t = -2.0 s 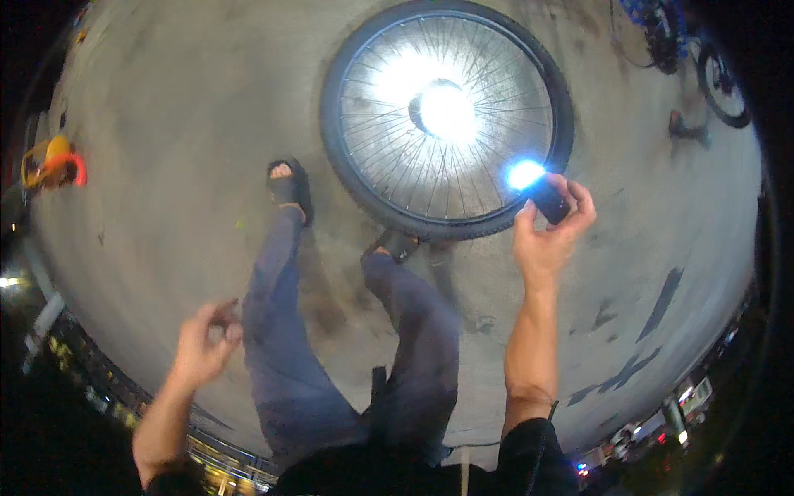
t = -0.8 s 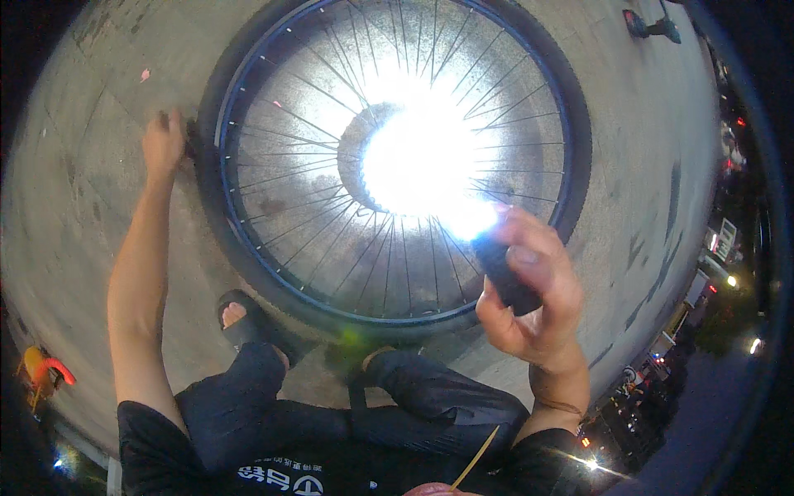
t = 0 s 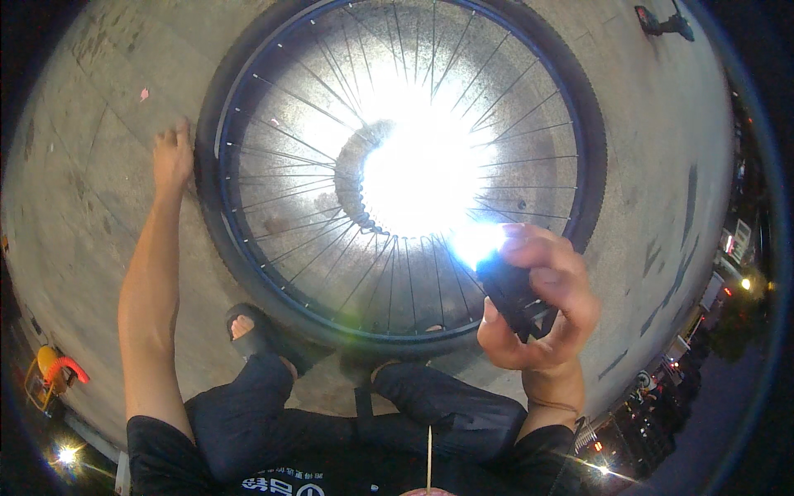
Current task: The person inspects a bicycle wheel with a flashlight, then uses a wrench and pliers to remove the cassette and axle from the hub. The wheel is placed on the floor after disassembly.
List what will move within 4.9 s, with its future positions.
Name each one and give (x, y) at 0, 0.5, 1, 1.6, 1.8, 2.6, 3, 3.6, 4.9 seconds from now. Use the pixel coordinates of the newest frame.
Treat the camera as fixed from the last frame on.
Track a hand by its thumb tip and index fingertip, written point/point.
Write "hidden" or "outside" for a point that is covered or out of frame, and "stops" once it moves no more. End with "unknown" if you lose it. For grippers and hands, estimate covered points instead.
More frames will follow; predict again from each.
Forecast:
small black flashlight: (511, 289) (508, 287) (527, 299) (546, 303) (548, 306) (524, 341) (410, 351) (374, 313) (413, 308)
left hand: (182, 121)/(171, 128) (182, 124)/(173, 129) (181, 121)/(172, 128) (181, 118)/(174, 124) (176, 120)/(169, 128) (192, 112)/(185, 117) (199, 113)/(178, 118) (200, 118)/(171, 128) (205, 119)/(173, 129)
right hand: (471, 313)/(529, 273) (473, 311)/(538, 266) (492, 315)/(559, 259) (511, 322)/(578, 255) (515, 319)/(591, 270) (495, 348)/(544, 324) (403, 373)/(388, 376) (375, 339)/(346, 335) (402, 331)/(441, 278)

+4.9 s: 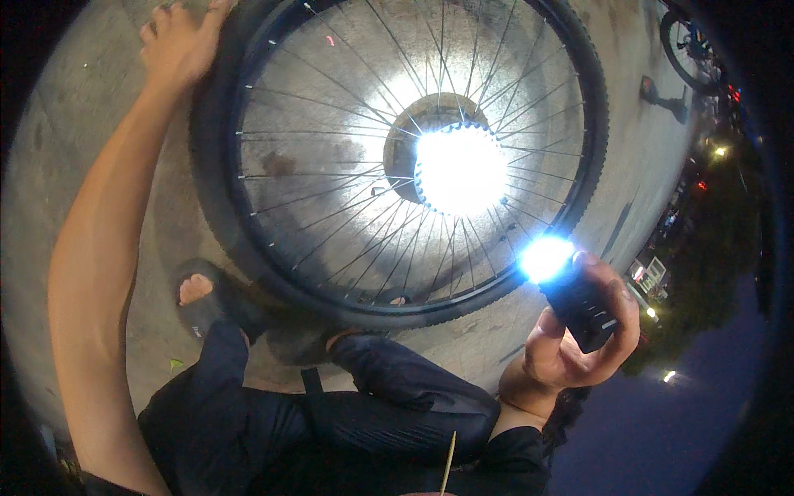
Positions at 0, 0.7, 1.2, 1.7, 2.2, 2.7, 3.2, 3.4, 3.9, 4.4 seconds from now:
small black flashlight: (573, 298) (599, 258) (610, 239) (606, 235) (586, 242) (578, 261) (575, 276) (573, 284) (583, 301) (590, 312)
left hand: (217, 8)/(164, 13) (207, 7)/(165, 8) (198, 6)/(166, 17) (176, 7)/(151, 17) outside/(144, 22) outside/(142, 17) outside/(143, 18) outside/(152, 17) outside/(151, 12) outside/(171, 2)
right hand: (546, 316)/(616, 280) (575, 265)/(640, 242) (588, 250)/(640, 225) (591, 254)/(625, 214) (566, 256)/(609, 228) (557, 270)/(598, 247) (553, 285)/(598, 264) (551, 290)/(599, 273) (559, 309)/(611, 293) (568, 321)/(615, 306)

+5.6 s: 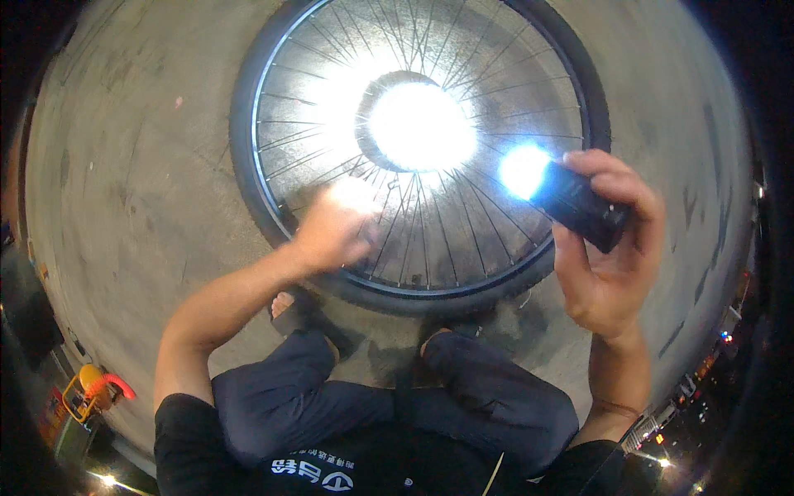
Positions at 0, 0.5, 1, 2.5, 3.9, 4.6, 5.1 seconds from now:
small black flashlight: (573, 201) (565, 197) (539, 169) (545, 180) (512, 213) (505, 226) (511, 142)
left hand: (368, 233)/(377, 210) (397, 292)/(412, 259) (401, 292)/(416, 262) (409, 316)/(422, 296) (406, 331)/(423, 308) stops
right hand: (559, 227)/(599, 179) (545, 224)/(591, 185) (525, 200)/(564, 152) (530, 208)/(567, 160) (510, 242)/(549, 212) (504, 265)/(506, 205) (500, 184)/(531, 53)

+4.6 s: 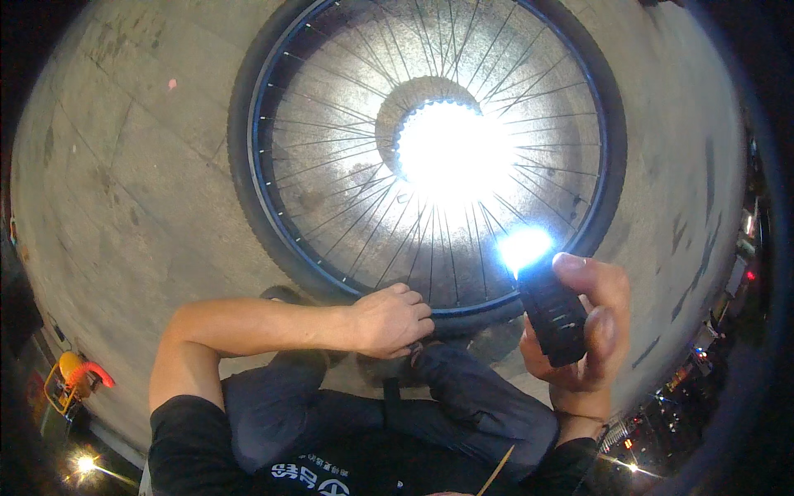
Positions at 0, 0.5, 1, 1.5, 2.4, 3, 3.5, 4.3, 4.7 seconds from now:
small black flashlight: (548, 304) (584, 243) (575, 198) (573, 194) (545, 259) outside hidden hidden hidden
left hand: (408, 348)/(424, 327) (407, 344)/(428, 326) (410, 343)/(427, 322) (410, 336)/(427, 320) (414, 365)/(426, 339) (240, 490)/(240, 483) outside/(215, 493) (55, 429)/(68, 429) unknown
right hand: (540, 337)/(554, 287) (550, 260)/(640, 174) (549, 212)/(608, 110) (549, 213)/(601, 121) (538, 267)/(559, 246) outside unknown

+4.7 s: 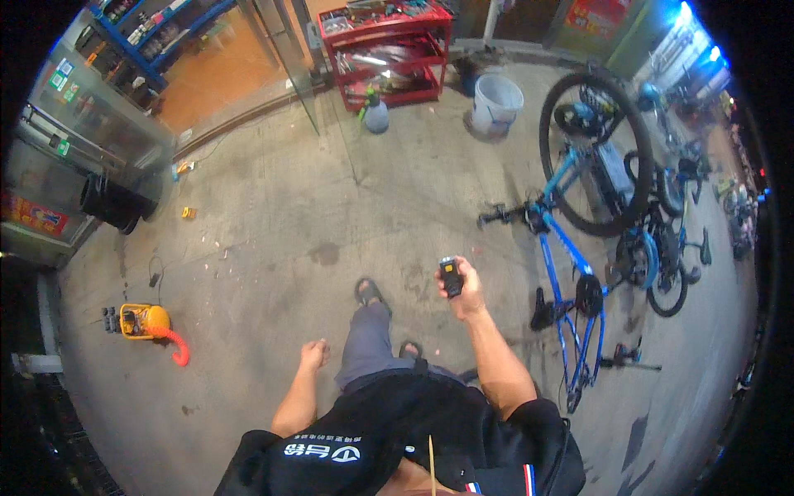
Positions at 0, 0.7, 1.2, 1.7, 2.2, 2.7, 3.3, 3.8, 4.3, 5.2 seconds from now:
small black flashlight: (450, 277) (414, 92) (415, 23) (405, 32) (406, 28) stops
left hand: (324, 341)/(327, 346) (300, 137)/(304, 143) (332, 191)/(338, 199) (335, 105)/(337, 112) (345, 126)/(350, 138) (355, 129)/(359, 140) (351, 121)/(355, 128) stops
right hand: (458, 266)/(449, 262) (418, 90)/(419, 93) (413, 30)/(417, 27) (410, 37)/(406, 37) (393, 27)/(392, 27) (371, 36)/(370, 37) (380, 30)/(378, 32) (379, 37)/(380, 36) (380, 38)/(378, 37) (369, 44)/(369, 39)

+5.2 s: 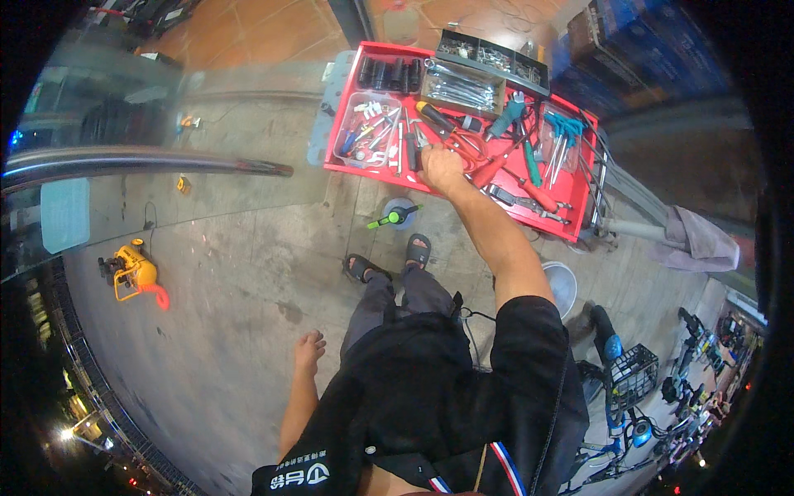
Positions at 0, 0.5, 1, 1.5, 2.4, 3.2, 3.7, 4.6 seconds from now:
green-handled needle-nose pliers: (412, 148) (410, 148) (467, 198) (501, 283) (498, 279) (500, 285) (428, 407) (280, 458)
small silver wrench: hidden hidden hidden hidden (418, 141) (425, 169) (409, 254) (345, 366)
left hand: (314, 332)/(318, 334) (321, 340)/(324, 341) (373, 214)/(370, 205) (402, 127)/(397, 130) (411, 151)/(403, 151) (416, 182)/(416, 178) (390, 263)/(396, 262) (337, 361)/(340, 359)
right hand: (420, 174)/(430, 154) (416, 166)/(431, 145) (466, 210)/(477, 200) (484, 300)/(498, 292) (480, 294)/(493, 285) (490, 300)/(491, 282) (406, 401)/(425, 388) (273, 446)/(282, 445)

